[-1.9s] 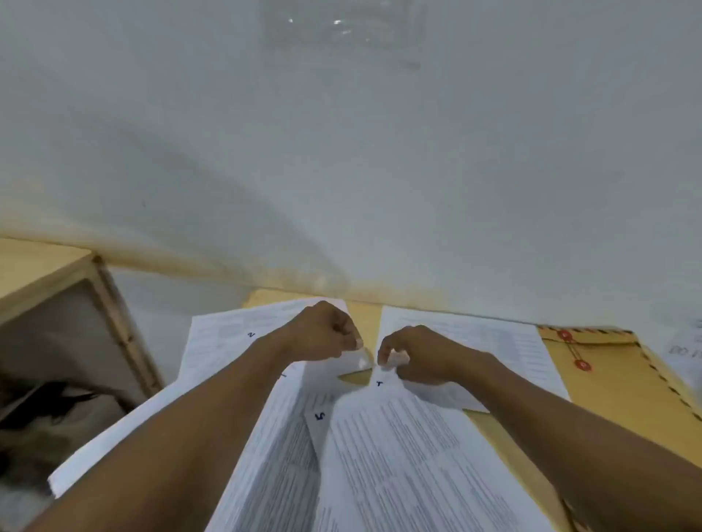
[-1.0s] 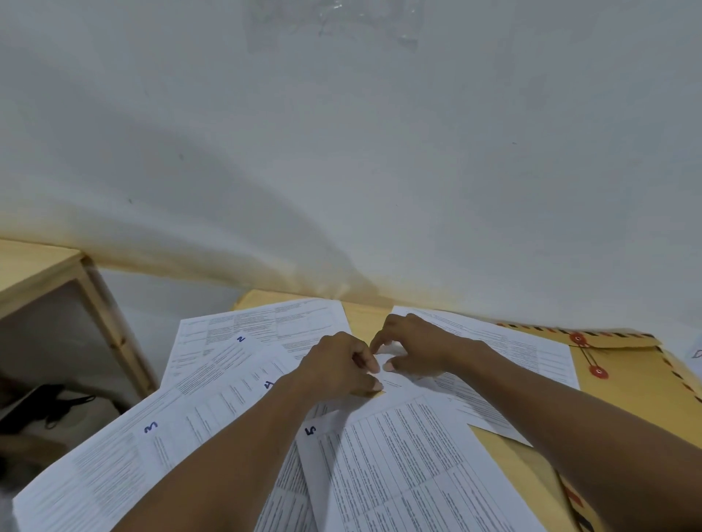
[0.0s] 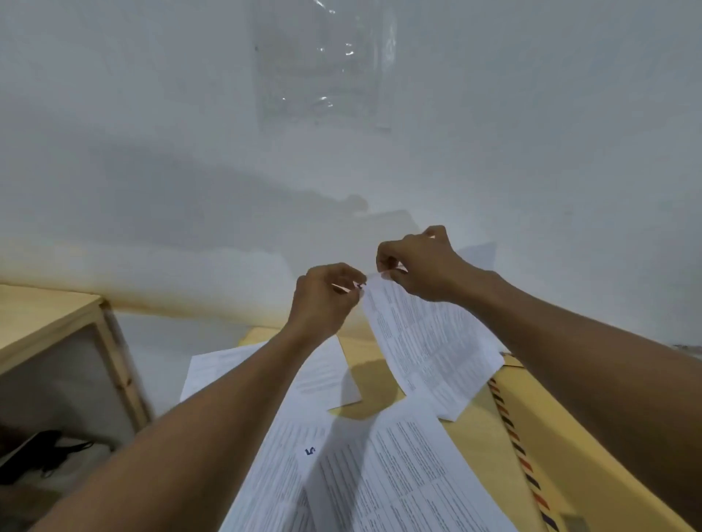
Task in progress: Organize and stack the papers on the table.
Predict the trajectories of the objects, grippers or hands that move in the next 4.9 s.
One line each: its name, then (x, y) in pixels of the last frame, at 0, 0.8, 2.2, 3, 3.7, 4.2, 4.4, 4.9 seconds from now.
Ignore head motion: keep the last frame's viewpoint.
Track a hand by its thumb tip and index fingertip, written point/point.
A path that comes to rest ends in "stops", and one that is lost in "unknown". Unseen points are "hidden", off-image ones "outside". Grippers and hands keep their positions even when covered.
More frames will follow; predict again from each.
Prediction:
printed sheet marked 1: (434, 342) (211, 465) (174, 472) (153, 365) (163, 396) (224, 524) outside outside
printed sheet marked 2: hidden hidden (259, 389) (234, 350) hidden hidden hidden hidden
left hand: (359, 291)/(366, 285) (227, 311)/(230, 307) (191, 367)/(200, 366) (165, 247)/(164, 241) (174, 240)/(170, 236) (227, 389)/(228, 371) (219, 414)/(222, 392) (211, 437)/(210, 418)
right hand: (384, 267)/(383, 269) (274, 308)/(282, 307) (245, 346)/(246, 346) (222, 240)/(221, 247) (248, 225)/(238, 243) (277, 372)/(281, 377) (271, 397)/(274, 392) (257, 407)/(258, 407)

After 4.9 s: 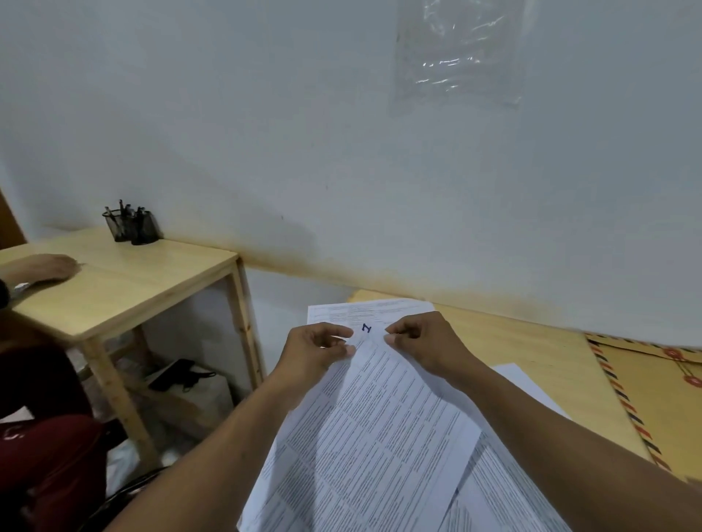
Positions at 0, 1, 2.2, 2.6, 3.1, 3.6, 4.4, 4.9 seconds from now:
printed sheet marked 1: (360, 441) (332, 460) (285, 459) (291, 442) (342, 329) (400, 279) (376, 376) (371, 391)
printed sheet marked 3: hidden hidden (322, 355) (341, 340) (424, 211) (521, 172) hidden hidden
left hand: (354, 351)/(353, 337) (323, 356)/(322, 347) (279, 362)/(279, 356) (293, 345)/(294, 337) (355, 221)/(355, 214) (401, 169)/(401, 161) (380, 269)/(382, 263) (374, 283)/(372, 277)
right hand: (386, 337)/(386, 337) (356, 344)/(353, 340) (338, 363)/(328, 346) (349, 320)/(348, 312) (448, 182)/(446, 183) (479, 183)/(468, 184) (430, 287)/(421, 305) (423, 301)/(417, 313)

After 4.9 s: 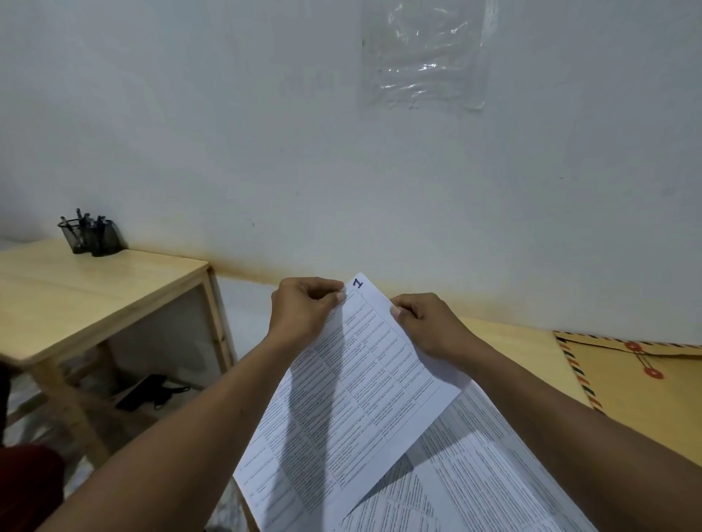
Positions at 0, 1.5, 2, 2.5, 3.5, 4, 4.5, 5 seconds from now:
printed sheet marked 1: (346, 404) (300, 477) (297, 471) (310, 447) (317, 390) (310, 390) (290, 373) (292, 408)
printed sheet marked 4: (389, 505) (389, 505) (389, 531) (377, 383) hidden hidden hidden hidden
left hand: (345, 292)/(343, 286) (315, 368)/(316, 357) (310, 363)/(310, 353) (316, 337)/(317, 331) (315, 291)/(318, 273) (301, 287)/(307, 266) (281, 270)/(291, 251) (287, 281)/(296, 263)
right hand: (395, 308)/(390, 320) (414, 408)/(417, 389) (381, 380)/(383, 360) (373, 332)/(379, 328) (362, 283)/(357, 287) (360, 281)/(346, 283) (352, 271)/(335, 269) (357, 281)/(341, 285)

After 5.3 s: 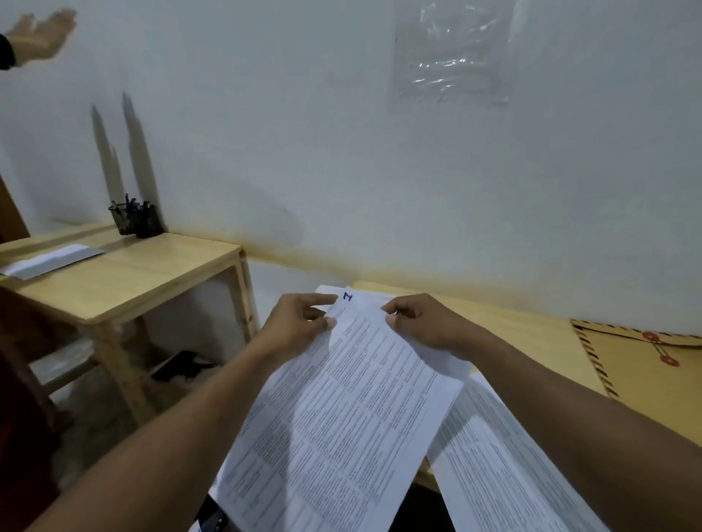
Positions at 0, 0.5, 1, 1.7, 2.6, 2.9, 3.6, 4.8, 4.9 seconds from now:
printed sheet marked 1: (338, 422) (350, 428) (353, 417) (366, 401) (391, 387) (384, 395) (353, 405) (349, 392) (350, 392)
printed sheet marked 5: (507, 466) (522, 480) (513, 473) (486, 399) hidden hidden hidden hidden hidden
left hand: (333, 323)/(336, 300) (341, 351)/(350, 332) (345, 339)/(357, 317) (363, 306)/(375, 287) (383, 291)/(391, 270) (377, 304)/(384, 281) (348, 310)/(348, 290) (337, 293)/(336, 275) (338, 294)/(338, 277)
right hand: (391, 314)/(381, 321) (436, 387)/(427, 379) (435, 379)/(428, 377) (449, 276)/(442, 278) (438, 280)/(428, 273) (426, 291)/(416, 282) (400, 309)/(385, 301) (424, 318)/(421, 311) (425, 318)/(419, 310)

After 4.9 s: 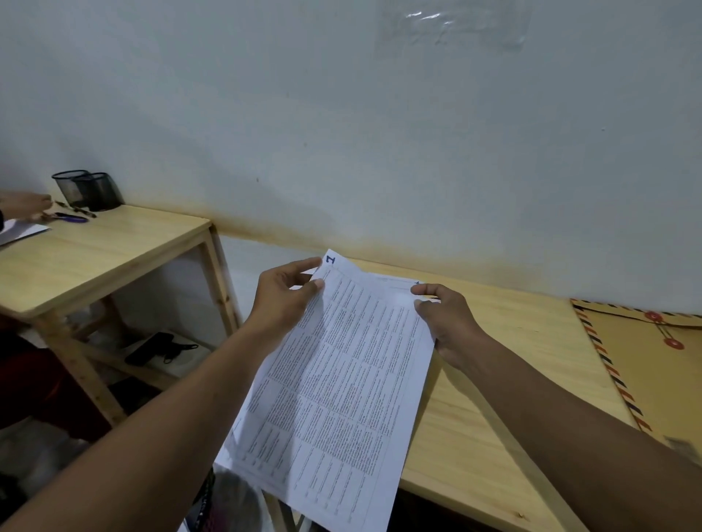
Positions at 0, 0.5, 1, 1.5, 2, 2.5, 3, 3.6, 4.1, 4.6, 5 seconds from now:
printed sheet marked 1: (335, 389) (331, 390) (339, 412) (324, 412) (323, 414) (329, 402) (365, 372) (389, 358) (392, 361) (390, 367) (402, 371)
printed sheet with small cross mark: (395, 282) (395, 282) (395, 282) (395, 282) (397, 317) (412, 320) (454, 296) (478, 294) hidden hidden hidden
left hand: (319, 279)/(319, 259) (312, 280)/(313, 259) (338, 302)/(342, 281) (327, 308)/(330, 290) (339, 308)/(345, 292) (347, 305)/(356, 289) (385, 274)/(396, 259) (405, 262)/(413, 245) (409, 265)/(420, 246) (406, 269)/(412, 251) (415, 269)/(421, 252)
right hand: (418, 303)/(411, 295) (413, 305)/(414, 300) (385, 295)/(376, 295) (397, 299)/(396, 306) (422, 333)/(417, 330) (418, 340)/(427, 313) (457, 310)/(448, 274) (455, 292)/(463, 264) (460, 290)/(448, 291) (456, 292)/(440, 296) (451, 281)/(440, 270)

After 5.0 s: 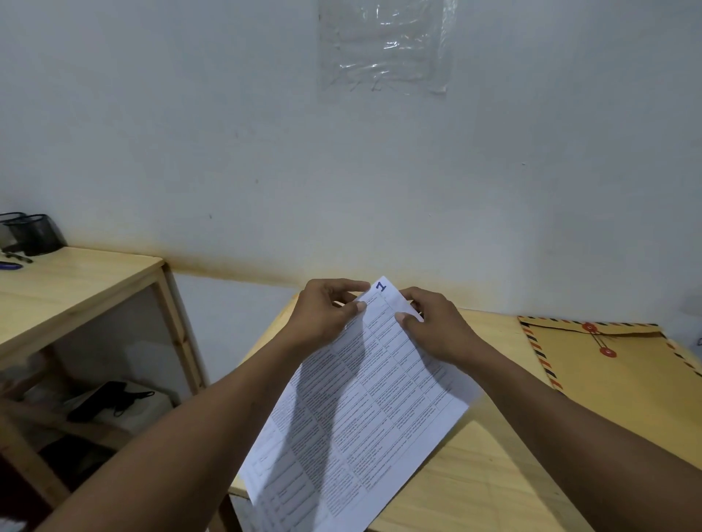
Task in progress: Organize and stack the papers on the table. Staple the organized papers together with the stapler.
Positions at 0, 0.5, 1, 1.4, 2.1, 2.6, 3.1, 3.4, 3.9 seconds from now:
printed sheet marked 1: (356, 406) (359, 407) (384, 415) (402, 421) (438, 411) (417, 410) (459, 434) (477, 461) (491, 464)
left hand: (364, 301)/(369, 284) (364, 300)/(367, 283) (390, 306)/(391, 289) (408, 307)/(410, 293) (434, 293)/(432, 276) (419, 292)/(416, 275) (478, 312)/(483, 296) (504, 336)/(510, 324) (549, 341)/(557, 328)
right hand: (399, 310)/(389, 300) (406, 294)/(392, 284) (427, 300)/(415, 286) (451, 303)/(434, 289) (532, 330)/(532, 333) (520, 334)/(507, 324) (511, 309)/(507, 305) (556, 343)/(540, 333) outside/(690, 492)

